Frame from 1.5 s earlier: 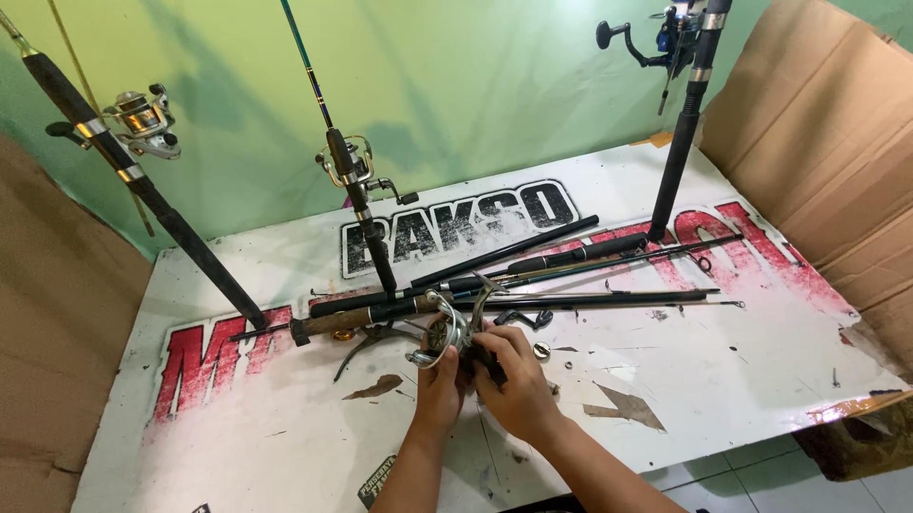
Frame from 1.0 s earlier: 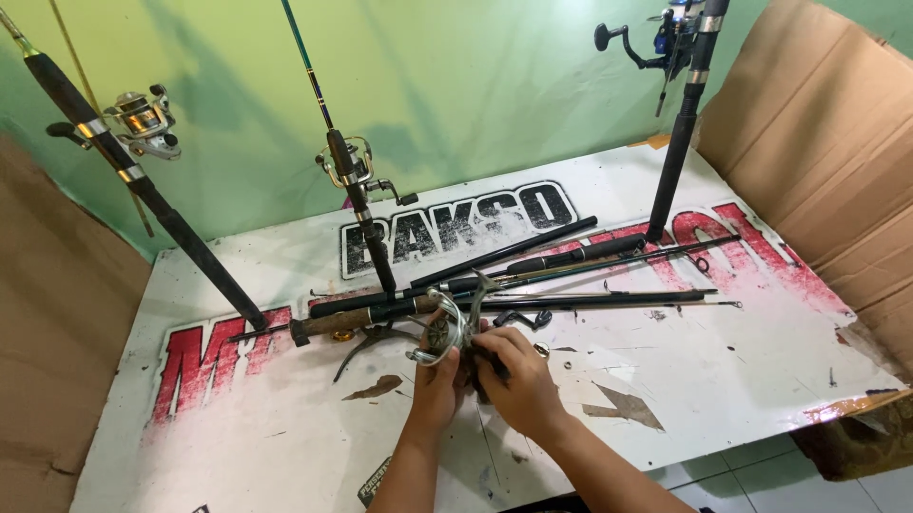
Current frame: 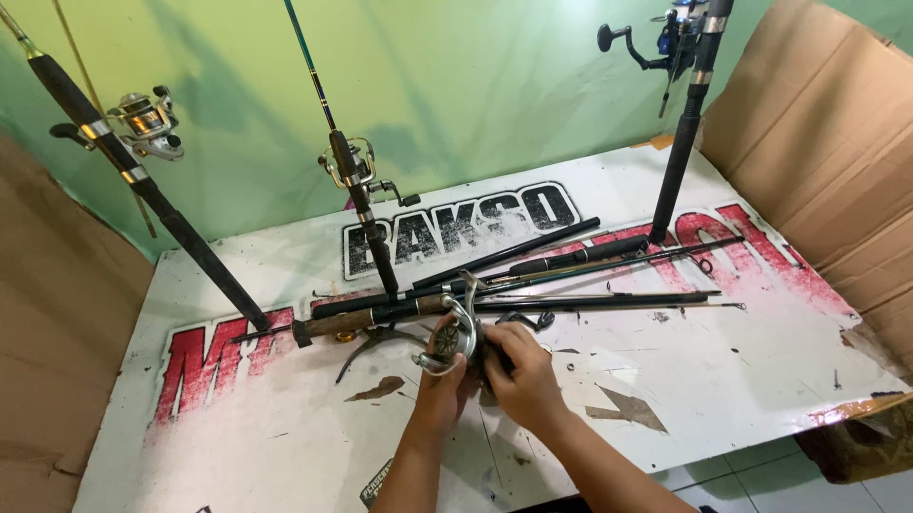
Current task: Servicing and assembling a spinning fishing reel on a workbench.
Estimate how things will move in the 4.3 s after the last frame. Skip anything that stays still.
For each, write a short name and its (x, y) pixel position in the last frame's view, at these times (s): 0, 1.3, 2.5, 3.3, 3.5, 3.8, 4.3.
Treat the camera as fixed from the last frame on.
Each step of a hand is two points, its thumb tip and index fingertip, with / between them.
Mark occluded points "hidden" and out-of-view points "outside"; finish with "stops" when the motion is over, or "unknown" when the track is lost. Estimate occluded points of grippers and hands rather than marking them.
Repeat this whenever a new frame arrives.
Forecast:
small dark rag: (496, 361) (485, 371) (488, 369) (483, 377) (488, 370) (481, 376) (482, 378)
left hand: (467, 358)/(455, 317) (452, 348)/(450, 310) (449, 347)/(464, 318) (447, 347)/(459, 314) (448, 348)/(473, 324) stops
right hand: (489, 355)/(478, 333) (471, 366)/(472, 358) (475, 362)/(473, 357) (467, 373)/(466, 363) (475, 363)/(473, 358) (467, 373)/(467, 361) (468, 374)/(466, 363)

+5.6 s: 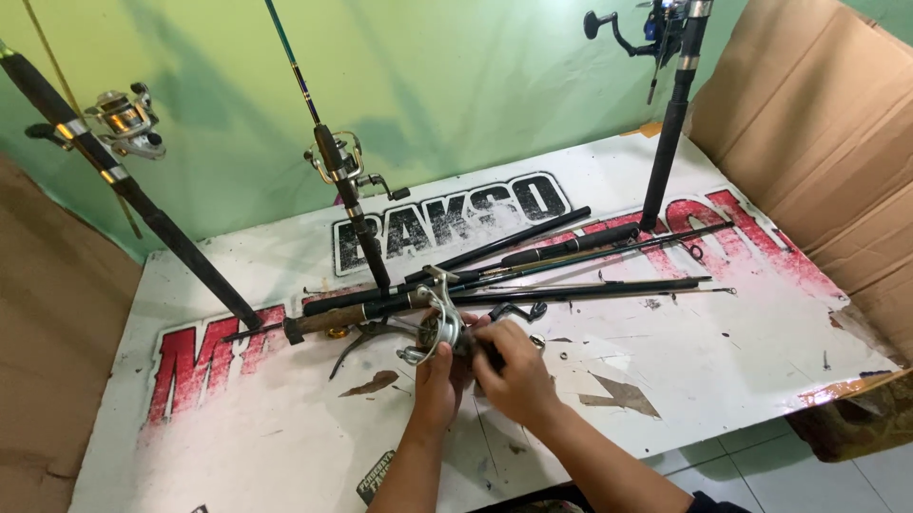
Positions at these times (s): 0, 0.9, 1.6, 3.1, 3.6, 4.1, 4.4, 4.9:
left hand: (445, 344)/(470, 321) (453, 348)/(458, 326) (452, 348)/(448, 313) stops
right hand: (477, 353)/(473, 340) (479, 346)/(474, 334) (473, 349)/(467, 337) (478, 345)/(473, 334) (469, 355)/(464, 346) (461, 343)/(467, 335) (460, 348)/(462, 341) (466, 342)/(469, 330)

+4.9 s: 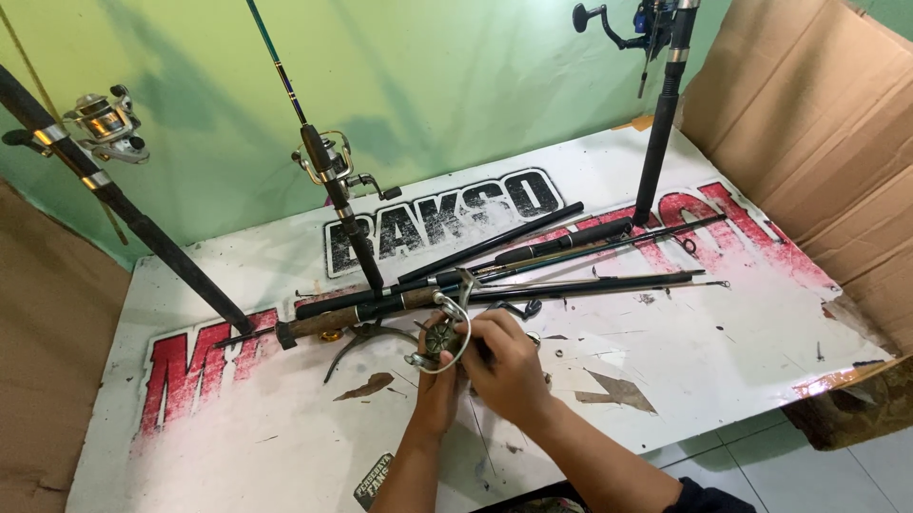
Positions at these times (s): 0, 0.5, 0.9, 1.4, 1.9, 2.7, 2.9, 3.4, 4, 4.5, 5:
small dark rag: (482, 353) (481, 355) (480, 359) (483, 352) (481, 352) (478, 364) (484, 351) (483, 360) (483, 361) (463, 357) (473, 374)
left hand: (447, 351)/(447, 314) (439, 349)/(447, 313) (444, 348)/(448, 317) (444, 350)/(452, 315) (403, 370)/(440, 310) (403, 360)/(444, 312) (408, 363)/(442, 315) (408, 362)/(443, 316) (423, 368)/(440, 318) stops
right hand: (457, 341)/(460, 329) (460, 345)/(458, 332) (451, 344)/(453, 338) (457, 340)/(460, 328) (460, 344)/(456, 326) (456, 351)/(451, 338) (465, 341)/(462, 326) (460, 343)/(453, 336) (462, 344)/(458, 343) (468, 353)/(448, 335) (452, 365)/(440, 354)

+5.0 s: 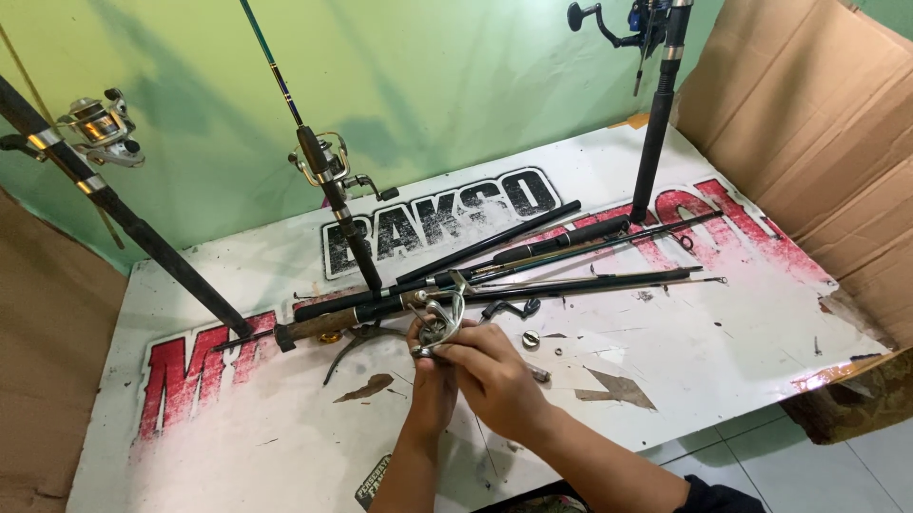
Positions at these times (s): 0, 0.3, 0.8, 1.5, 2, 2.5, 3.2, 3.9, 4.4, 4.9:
small dark rag: (471, 373) (470, 371) (470, 372) (470, 374) (466, 376) (473, 368) (459, 385) (473, 362) (474, 361) (484, 358)
left hand: (422, 365)/(431, 315) (421, 363)/(437, 313) (418, 361)/(465, 322) (412, 363)/(438, 314) (396, 363)/(430, 313) (400, 368)/(437, 319) (408, 371)/(429, 314) (455, 359)/(432, 318) stops
right hand: (449, 364)/(437, 354) (447, 359)/(441, 349) (451, 356)/(446, 362) (459, 359)/(452, 351) (449, 365)/(440, 357) (457, 352)/(449, 342) (447, 360)/(441, 345) (464, 337)/(459, 325) (471, 337)/(467, 327) (480, 324)/(480, 310)

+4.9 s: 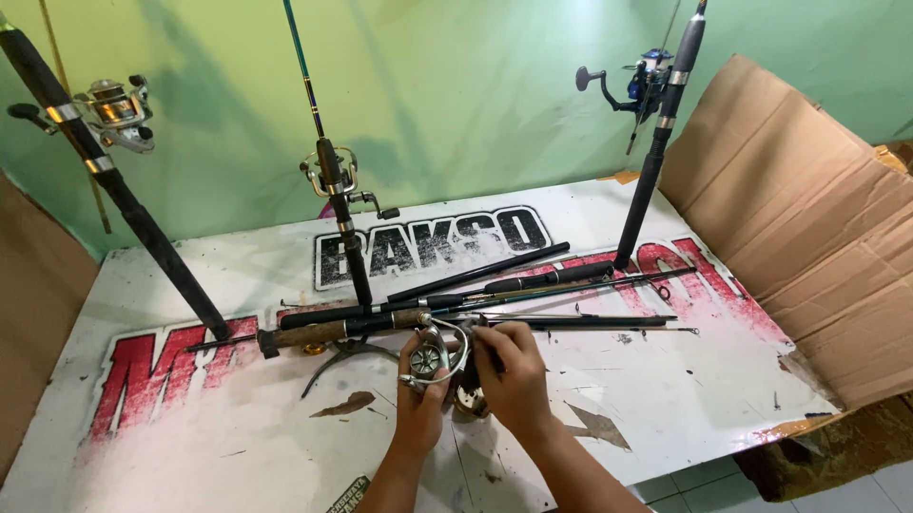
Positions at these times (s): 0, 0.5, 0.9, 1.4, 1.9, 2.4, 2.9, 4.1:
silver spinning reel: (429, 362) (421, 362) (419, 375) (432, 376) (425, 383) (429, 382) (440, 358) (431, 372)
left hand: (443, 373)/(427, 333) (423, 366)/(421, 334) (373, 361)/(430, 357) (408, 356)/(427, 343) (402, 358)/(425, 348) (405, 366)/(420, 351) (460, 401)/(427, 326) (416, 368)/(424, 346)
right hand: (476, 343)/(478, 329) (471, 357)/(474, 346) (480, 368)/(477, 355) (454, 368)/(460, 358) (461, 362)/(457, 350) (448, 373)/(451, 362) (467, 352)/(468, 342) (460, 362)/(458, 353)

